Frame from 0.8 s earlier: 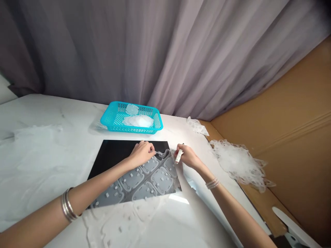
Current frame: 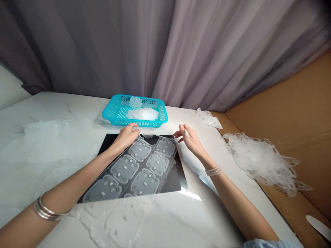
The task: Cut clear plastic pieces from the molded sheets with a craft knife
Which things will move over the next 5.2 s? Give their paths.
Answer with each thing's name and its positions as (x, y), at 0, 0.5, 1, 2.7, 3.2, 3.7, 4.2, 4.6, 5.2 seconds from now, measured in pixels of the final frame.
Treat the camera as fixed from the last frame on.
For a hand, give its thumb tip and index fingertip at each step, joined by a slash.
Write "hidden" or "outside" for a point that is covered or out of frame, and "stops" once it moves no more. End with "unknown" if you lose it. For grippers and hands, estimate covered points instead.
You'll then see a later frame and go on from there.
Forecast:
white-wrapped craft knife: (182, 129) (188, 145) (183, 148) (199, 148) (203, 149) (195, 148) (185, 154) (184, 156) (180, 162)
clear molded plastic sheet: (127, 186) (128, 191) (119, 179) stops
left hand: (140, 131)/(140, 127) (152, 150)/(155, 144) (159, 169)/(166, 156) unknown
right hand: (180, 125)/(179, 132) (170, 143)/(166, 142) (167, 149)/(162, 152) (177, 139)/(173, 139) (184, 141)/(178, 140) (177, 144)/(174, 142) (168, 153)/(163, 153) (166, 154)/(161, 154) (165, 157)/(159, 156)

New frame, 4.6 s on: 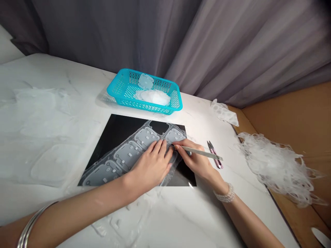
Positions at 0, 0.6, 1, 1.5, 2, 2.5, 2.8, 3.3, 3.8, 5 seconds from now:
white-wrapped craft knife: (199, 152) (194, 158) (189, 169) (213, 136) (275, 130) (264, 129) (269, 130) (267, 130) (271, 131) (202, 139)
clear plastic piece: (175, 136) (175, 136) (175, 136) (183, 133) (211, 125) (193, 137) (194, 139) (192, 138) (189, 137) hidden
left hand: (171, 162)/(172, 147) (170, 162)/(171, 147) (169, 160)/(168, 148) (168, 161)/(170, 146) (174, 147)/(175, 139) (180, 136)/(179, 139) (181, 136)/(181, 137) (180, 134)/(178, 136) (177, 132)/(176, 129) (156, 169)/(162, 159)
right hand: (177, 146)/(172, 145) (176, 149)/(169, 147) (174, 153)/(166, 145) (201, 132)/(198, 128) (248, 121)/(242, 116) (235, 121)/(227, 117) (240, 121)/(231, 118) (239, 122)/(230, 117) (245, 120)/(229, 117) (180, 134)/(170, 135)

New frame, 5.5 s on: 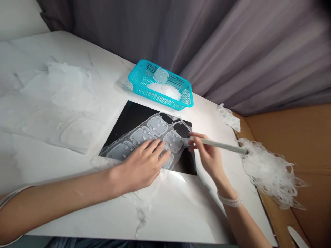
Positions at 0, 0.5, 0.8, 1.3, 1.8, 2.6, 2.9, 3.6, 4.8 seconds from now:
white-wrapped craft knife: (218, 145) (199, 154) (196, 155) (195, 174) (187, 178) (276, 154) (256, 140) (257, 133) (242, 98)
clear molded plastic sheet: (133, 146) (133, 146) (133, 146) (133, 146) (133, 146) (142, 159) (146, 166) (144, 161) (144, 161)
clear plastic piece: (173, 141) (173, 141) (173, 141) (173, 141) (173, 141) (234, 137) (209, 138) (213, 127) (210, 88)
right hand: (197, 137)/(191, 134) (176, 149)/(171, 147) (175, 150)/(169, 148) (173, 154)/(165, 147) (173, 156)/(166, 148) (253, 137)/(250, 135) (237, 132)/(226, 126) (240, 124)/(237, 119) (217, 87)/(213, 83)

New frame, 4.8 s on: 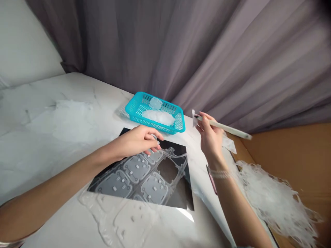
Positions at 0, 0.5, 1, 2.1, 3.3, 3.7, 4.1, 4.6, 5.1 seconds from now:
white-wrapped craft knife: (223, 127) (186, 145) (197, 145) (159, 180) (213, 165) (181, 186) (180, 192) (176, 201) (188, 177)
clear plastic piece: (153, 156) (153, 156) (153, 156) (153, 156) (173, 152) (149, 174) (148, 169) (148, 171) (144, 170)
left hand: (161, 142)/(164, 140) (131, 173)/(142, 160) (130, 174)/(145, 163) (132, 175)/(144, 164) (149, 152)/(157, 163) (157, 172)/(157, 175) (155, 171)/(154, 176) (156, 171)/(156, 176) (153, 158)/(156, 154)
right hand: (201, 117)/(198, 113) (168, 138)/(163, 134) (179, 136)/(175, 131) (147, 166)/(141, 169) (187, 157)/(181, 153) (163, 162)/(173, 170) (155, 168)/(171, 175) (159, 173)/(172, 189) (174, 153)/(185, 164)

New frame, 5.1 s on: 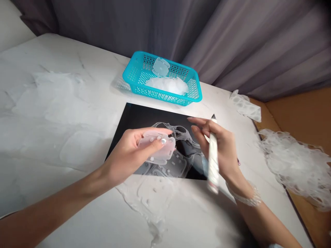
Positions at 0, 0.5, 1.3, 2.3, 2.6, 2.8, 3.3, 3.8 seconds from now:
white-wrapped craft knife: (213, 155) (251, 164) (246, 172) (224, 185) (234, 185) (240, 184) (241, 183) (243, 181)
clear plastic piece: (158, 148) (168, 146) (167, 148) (170, 156) (170, 157) (168, 155) (165, 149) (167, 151)
left hand: (168, 136)/(170, 131) (164, 141)/(173, 145) (156, 143)/(169, 137) (164, 158)/(176, 143) (165, 158)/(177, 144) (166, 153)/(177, 141) (159, 147)/(167, 134) (161, 146)/(170, 134)
right hand: (193, 128)/(208, 140) (186, 140)/(215, 149) (197, 142)/(217, 160) (171, 150)/(201, 154) (181, 151)/(203, 156) (189, 147)/(205, 150) (182, 162)/(203, 155) (177, 150)/(203, 149)

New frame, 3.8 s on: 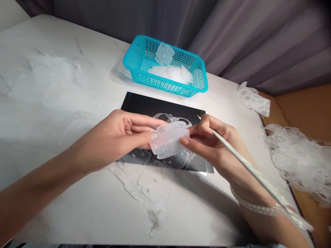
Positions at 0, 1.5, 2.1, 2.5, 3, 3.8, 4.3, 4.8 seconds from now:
white-wrapped craft knife: (253, 172) outside outside (283, 242) (280, 222) (273, 226) (287, 213) (263, 205)
clear plastic piece: (170, 140) (223, 172) (235, 178) (234, 175) (229, 173) (226, 171) (225, 164) (220, 157)
left hand: (164, 135)/(173, 123) (234, 174)/(233, 163) (247, 184)/(241, 168) (247, 179)/(243, 167) (237, 173)/(236, 161) (229, 171)/(241, 162) (236, 162)/(229, 149) (228, 155)/(224, 140)
right hand: (180, 139)/(209, 139) (256, 196)/(285, 229) (279, 213)/outside (248, 186)/(269, 227) (247, 178)/(256, 182) (257, 180)/(249, 179) (277, 168)/(274, 194) (238, 160)/(230, 148)

